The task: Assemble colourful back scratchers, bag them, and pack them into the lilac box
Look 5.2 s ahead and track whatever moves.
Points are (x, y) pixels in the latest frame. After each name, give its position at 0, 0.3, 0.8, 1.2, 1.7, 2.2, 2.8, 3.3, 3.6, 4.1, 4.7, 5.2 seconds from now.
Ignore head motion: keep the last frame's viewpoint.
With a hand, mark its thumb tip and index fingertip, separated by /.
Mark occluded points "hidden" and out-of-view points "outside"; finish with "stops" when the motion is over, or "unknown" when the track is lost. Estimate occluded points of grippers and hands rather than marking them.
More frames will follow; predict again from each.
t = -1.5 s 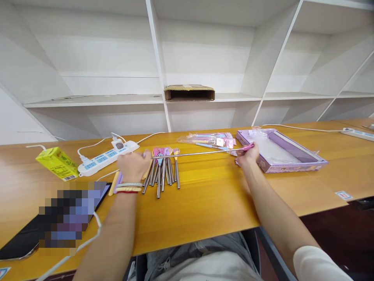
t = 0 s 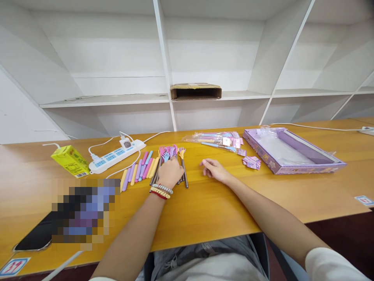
clear plastic sleeve: (205, 139) (205, 139) (205, 139) (205, 139) (205, 137) (201, 143) (198, 136) (206, 210) (198, 210) (198, 213) (195, 215) (185, 212)
small pink label card: (226, 141) (226, 141) (226, 141) (226, 141) (222, 153) (216, 170) (224, 152) (214, 167) (206, 168) (202, 167) (205, 170) (205, 170)
left hand: (178, 166)/(175, 162) (181, 166)/(176, 163) (189, 167)/(189, 168) (187, 169)/(189, 169) (192, 170)/(190, 168) (200, 164)/(197, 157) (194, 163)/(194, 153) (207, 172)/(205, 165) (208, 175)/(208, 167) (206, 175)/(206, 169) (206, 175)/(207, 172) (204, 172)/(205, 173)
right hand: (203, 160)/(201, 167) (199, 168)/(199, 172) (192, 188)/(189, 181) (208, 161)/(206, 159) (219, 145)/(218, 137) (212, 165)/(211, 162) (224, 152)/(222, 149) (212, 169)/(212, 164) (204, 168)/(204, 164) (206, 171)/(202, 164) (211, 164)/(208, 157) (210, 165)/(207, 164)

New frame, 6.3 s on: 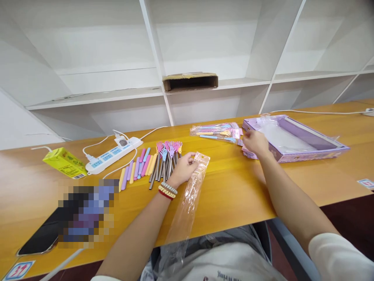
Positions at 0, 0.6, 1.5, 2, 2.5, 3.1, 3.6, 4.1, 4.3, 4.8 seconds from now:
clear plastic sleeve: (188, 201) (198, 199) (255, 121) (273, 130) (281, 133) stops
clear plastic sleeve with white sticker: (221, 138) (221, 138) (221, 138) (221, 138) (221, 138) (221, 138) (221, 138) (208, 137) (209, 138) (185, 140)
blue telescopic back scratcher: (219, 138) (219, 138) (219, 138) (219, 138) (219, 138) (219, 138) (219, 138) (213, 138) (212, 140) (201, 138)
light blue handle grip: (207, 137) (207, 137) (207, 137) (207, 137) (207, 137) (207, 137) (207, 137) (204, 138) (204, 140) (192, 127)
left hand: (200, 162)/(199, 157) (194, 154)/(193, 157) (182, 149)/(177, 147) (187, 153)/(185, 151) (191, 156)/(190, 154) (191, 156)/(191, 155) (190, 166)/(189, 165) (190, 166)/(189, 162) (190, 167)/(189, 164) (192, 154)/(192, 152)
right hand: (242, 140)/(242, 140) (202, 168)/(199, 160) (261, 127)/(262, 120) (270, 135)/(269, 129) (278, 140)/(276, 137) unknown

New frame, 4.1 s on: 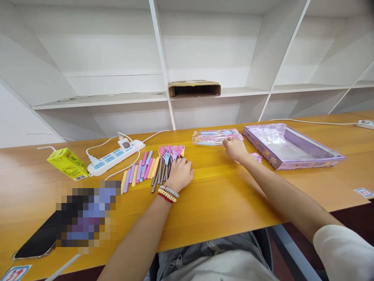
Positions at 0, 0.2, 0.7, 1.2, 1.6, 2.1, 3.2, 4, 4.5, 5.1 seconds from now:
clear plastic sleeve with white sticker: (215, 144) (215, 145) (207, 146) (197, 196) (194, 178) (187, 156) (182, 153) (171, 153) (189, 161) (203, 183)
blue telescopic back scratcher: (216, 144) (215, 146) (206, 144) (197, 186) (199, 174) (187, 157) (188, 155) (198, 156) (237, 132) (217, 146)
light blue handle grip: (206, 144) (206, 146) (196, 132) (203, 163) (211, 162) (204, 155) (202, 157) (211, 157) (239, 142) (222, 159)
left hand: (193, 170)/(191, 167) (193, 171)/(191, 169) (196, 158)/(195, 157) (209, 175)/(207, 177) (197, 159)/(206, 164) (195, 156)/(193, 154) (189, 153)/(189, 153) (178, 149)/(177, 150) (183, 152)/(182, 155) (207, 175)/(203, 167)
right hand: (227, 146)/(225, 145) (225, 146)/(223, 146) (211, 150)/(214, 153) (214, 153)/(210, 157) (220, 151)/(221, 154) (216, 152)/(216, 153) (214, 162)/(212, 160) (219, 158)/(220, 161) (238, 140)/(236, 143) (218, 152)/(217, 158)

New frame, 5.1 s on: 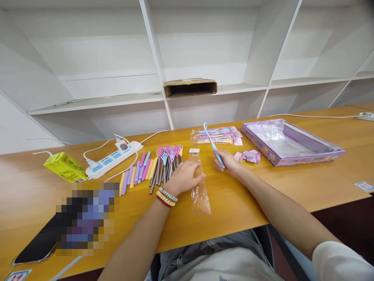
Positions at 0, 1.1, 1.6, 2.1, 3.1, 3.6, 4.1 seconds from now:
blue telescopic back scratcher: (213, 144) (200, 165) (201, 164) (203, 148) (184, 144) (183, 142) (186, 145)
light blue handle grip: (219, 158) (205, 182) (191, 168) (188, 147) (138, 149) (119, 152) (115, 155)
left hand: (204, 174)/(200, 166) (202, 162)/(201, 167) (199, 167)/(199, 167) (181, 152)/(177, 152) (138, 145)/(143, 146) (116, 151)/(118, 151) (120, 152)/(115, 151)
right hand: (215, 150)/(215, 156) (203, 176)/(207, 181) (213, 152)/(214, 155) (221, 144)/(221, 149) (238, 133)/(239, 137) (256, 128)/(256, 130) (264, 128)/(264, 132)

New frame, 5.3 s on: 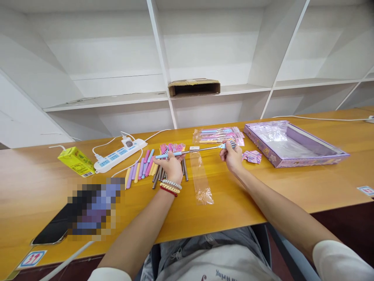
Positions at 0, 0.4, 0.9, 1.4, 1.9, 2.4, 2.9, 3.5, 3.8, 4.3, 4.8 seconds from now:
blue telescopic back scratcher: (196, 151) (194, 157) (189, 149) (190, 140) (190, 144) (191, 156) (203, 148) (218, 155) (221, 156) (225, 157) (272, 140)
light blue handle grip: (168, 155) (178, 159) (166, 150) (110, 150) (156, 147) (174, 157) (186, 150) (208, 162) (209, 164) (212, 172) (189, 164)
left hand: (171, 150)/(156, 152) (181, 152)/(166, 154) (177, 147)/(153, 146) (123, 149)/(100, 147) (162, 145)/(141, 144) (188, 152)/(163, 151) (189, 152)/(177, 147) (204, 168)/(203, 169) (212, 172)/(210, 165) (224, 182)/(214, 178) (201, 170)/(188, 173)
right hand: (227, 140)/(223, 143) (213, 149)/(210, 152) (216, 144)/(215, 152) (282, 124)/(285, 133) (234, 135)/(235, 141) (210, 151)/(210, 158) (219, 143)/(221, 150) (230, 140)/(222, 146) (221, 145)/(225, 156) (212, 155)/(226, 158) (268, 131)/(277, 140)

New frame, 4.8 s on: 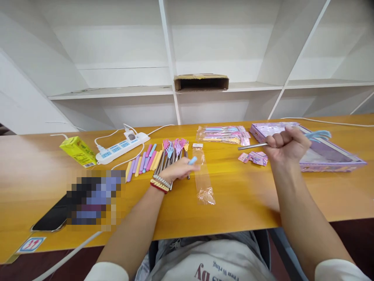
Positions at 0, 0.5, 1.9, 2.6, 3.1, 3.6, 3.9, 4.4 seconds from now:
blue telescopic back scratcher: (283, 141) (242, 151) (238, 149) (217, 156) (214, 156) (169, 154) (170, 152) (168, 156)
light blue handle grip: (192, 162) (194, 162) hidden (134, 169) stops
left hand: (203, 169)/(189, 171) (195, 150)/(198, 159) (146, 149)/(143, 150) (211, 169)/(210, 166) (210, 164)/(208, 159) (171, 157)/(167, 159) (172, 154)/(167, 155) (209, 176)/(208, 167)
right hand: (279, 131)/(288, 142) (263, 130)/(249, 141) (242, 135)/(236, 145) (219, 146)/(219, 151) (216, 150)/(212, 155) (211, 159)/(210, 163) (209, 162)/(210, 165) (211, 166)/(210, 165)

